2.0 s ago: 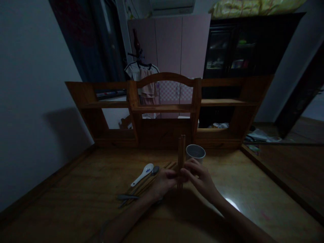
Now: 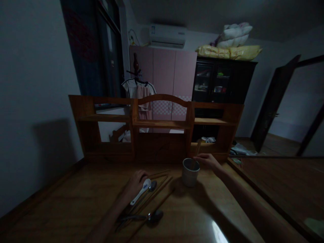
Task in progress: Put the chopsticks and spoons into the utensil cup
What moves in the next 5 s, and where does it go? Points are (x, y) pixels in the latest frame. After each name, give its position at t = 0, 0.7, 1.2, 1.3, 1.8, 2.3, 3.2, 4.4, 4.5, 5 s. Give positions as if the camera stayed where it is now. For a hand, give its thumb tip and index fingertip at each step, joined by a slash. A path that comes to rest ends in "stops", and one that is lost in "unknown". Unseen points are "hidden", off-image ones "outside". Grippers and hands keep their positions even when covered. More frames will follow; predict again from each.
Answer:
wooden chopstick: (151, 177) (146, 165) (142, 162) (142, 162) (146, 161) (142, 155) (176, 170) stops
wooden chopstick: (153, 213) (153, 213) (153, 213) (153, 213) (145, 220) (167, 182) (179, 168) stops
left hand: (146, 175)/(149, 176) (143, 169)/(147, 165) (141, 169)/(147, 165) (142, 168)/(148, 165) (144, 170)/(150, 163) (148, 165)/(150, 159) (176, 179)/(177, 177) (180, 185)/(184, 182) stops
right hand: (195, 158)/(195, 161) (206, 142)/(204, 140) (172, 176)/(167, 176) (169, 181)/(163, 181) (166, 180)/(164, 182) (178, 155)/(178, 154) (181, 152)/(177, 152) (180, 159)/(176, 159) (180, 159)/(176, 159) (176, 161)/(177, 161)

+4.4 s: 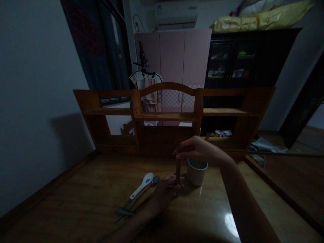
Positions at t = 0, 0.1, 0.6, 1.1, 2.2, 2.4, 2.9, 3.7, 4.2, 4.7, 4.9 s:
wooden chopstick: (177, 170) (177, 170) (176, 168) (182, 167) (194, 150) (193, 151) (191, 149) (195, 146) (194, 148) stops
wooden chopstick: (179, 170) (179, 170) (178, 168) (184, 168) (196, 150) (195, 151) (192, 149) (197, 146) (196, 148) stops
left hand: (182, 185)/(186, 182) (181, 185)/(186, 183) (182, 185)/(185, 184) (185, 188)/(189, 183) (173, 175)/(179, 180) stops
right hand: (178, 159)/(175, 157) (179, 158)/(175, 157) (174, 160)/(176, 159) (182, 146)/(184, 147) (193, 141)/(196, 144) (191, 142)/(193, 143) (188, 148)/(188, 144) (193, 137)/(195, 141) (190, 145)/(194, 148) (191, 141)/(195, 143) (192, 137)/(194, 141)

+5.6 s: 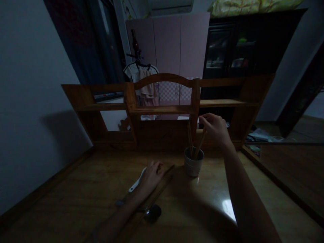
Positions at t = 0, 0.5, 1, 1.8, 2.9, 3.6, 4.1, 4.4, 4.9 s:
pair of wooden chopsticks: (155, 183) (152, 187) (153, 189) (157, 181) (155, 160) (167, 148) (169, 154) (169, 157) (170, 161)
left hand: (164, 169)/(164, 166) (173, 181)/(165, 178) (170, 178)/(167, 180) (166, 170)/(170, 168) (160, 159)/(163, 152) (164, 162)/(169, 160) (172, 169)/(175, 166) (172, 169)/(175, 166) (173, 172)/(176, 169)
right hand: (200, 117)/(199, 120) (219, 109)/(215, 113) (216, 110)/(212, 115) (212, 113)/(209, 117) (160, 157)/(157, 149) (168, 132)/(168, 133) (165, 143)/(168, 144) (166, 145)/(170, 147) (168, 153)/(170, 152)

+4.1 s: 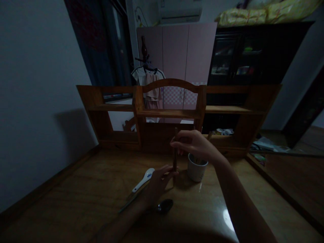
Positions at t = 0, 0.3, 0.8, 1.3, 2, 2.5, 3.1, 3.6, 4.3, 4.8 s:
pair of wooden chopsticks: (175, 157) (175, 159) (175, 164) (176, 164) (176, 164) (176, 164) (176, 164) (176, 164) (218, 141) (211, 150)
left hand: (176, 172)/(179, 169) (176, 172)/(179, 169) (177, 175)/(180, 172) (177, 174)/(180, 173) (177, 175)/(180, 175) (177, 175)/(181, 173) (178, 176)/(181, 173) (178, 176)/(182, 174) (174, 172)/(180, 179) (175, 173)/(180, 182)
right hand: (173, 145)/(175, 147) (173, 148)/(177, 150) (174, 156)/(175, 155) (175, 155)/(175, 155) (174, 153)/(176, 154) (174, 154)/(176, 154) (175, 152)/(174, 151) (175, 152)/(178, 153) (243, 125)/(239, 125) (221, 134)/(220, 137)

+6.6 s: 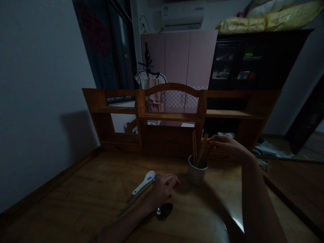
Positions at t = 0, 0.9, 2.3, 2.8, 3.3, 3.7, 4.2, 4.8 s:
large metal spoon: (154, 213) (154, 213) (151, 220) (177, 157) (205, 146) (196, 150) (193, 158) (195, 153)
white ceramic soup spoon: (145, 182) (145, 182) (144, 172) (142, 174) (148, 182) (148, 182) (145, 186) (145, 187)
left hand: (177, 176)/(180, 187) (176, 179)/(178, 184) (159, 174)/(159, 170) (162, 168)/(164, 167) (149, 163)/(148, 163) (148, 169)/(151, 168) (149, 170)/(153, 166) (152, 166)/(153, 167)
right hand: (212, 143)/(208, 142) (213, 137)/(212, 141) (170, 213)/(172, 207) (194, 137)/(190, 137) (215, 133)/(213, 131) (199, 141)/(197, 139) (197, 150)/(187, 148) (200, 146)/(192, 144)

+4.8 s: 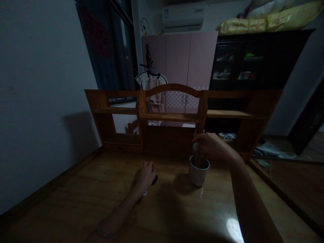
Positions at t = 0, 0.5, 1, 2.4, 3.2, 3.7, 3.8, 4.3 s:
large metal spoon: (195, 153) (195, 163) (195, 163) hidden hidden hidden hidden hidden
white ceramic soup spoon: (146, 188) (147, 187) (151, 179) (166, 179) (162, 162) stops
left hand: (153, 167)/(154, 168) (151, 172)/(156, 166) (151, 169)/(157, 163) (162, 164)/(165, 163) (159, 165)/(163, 155) (166, 168)/(166, 158) (166, 167)/(165, 160) (161, 165)/(163, 168)
right hand: (201, 146)/(193, 145) (192, 160)/(188, 156) (190, 156)/(190, 157) (176, 141)/(180, 146) unknown

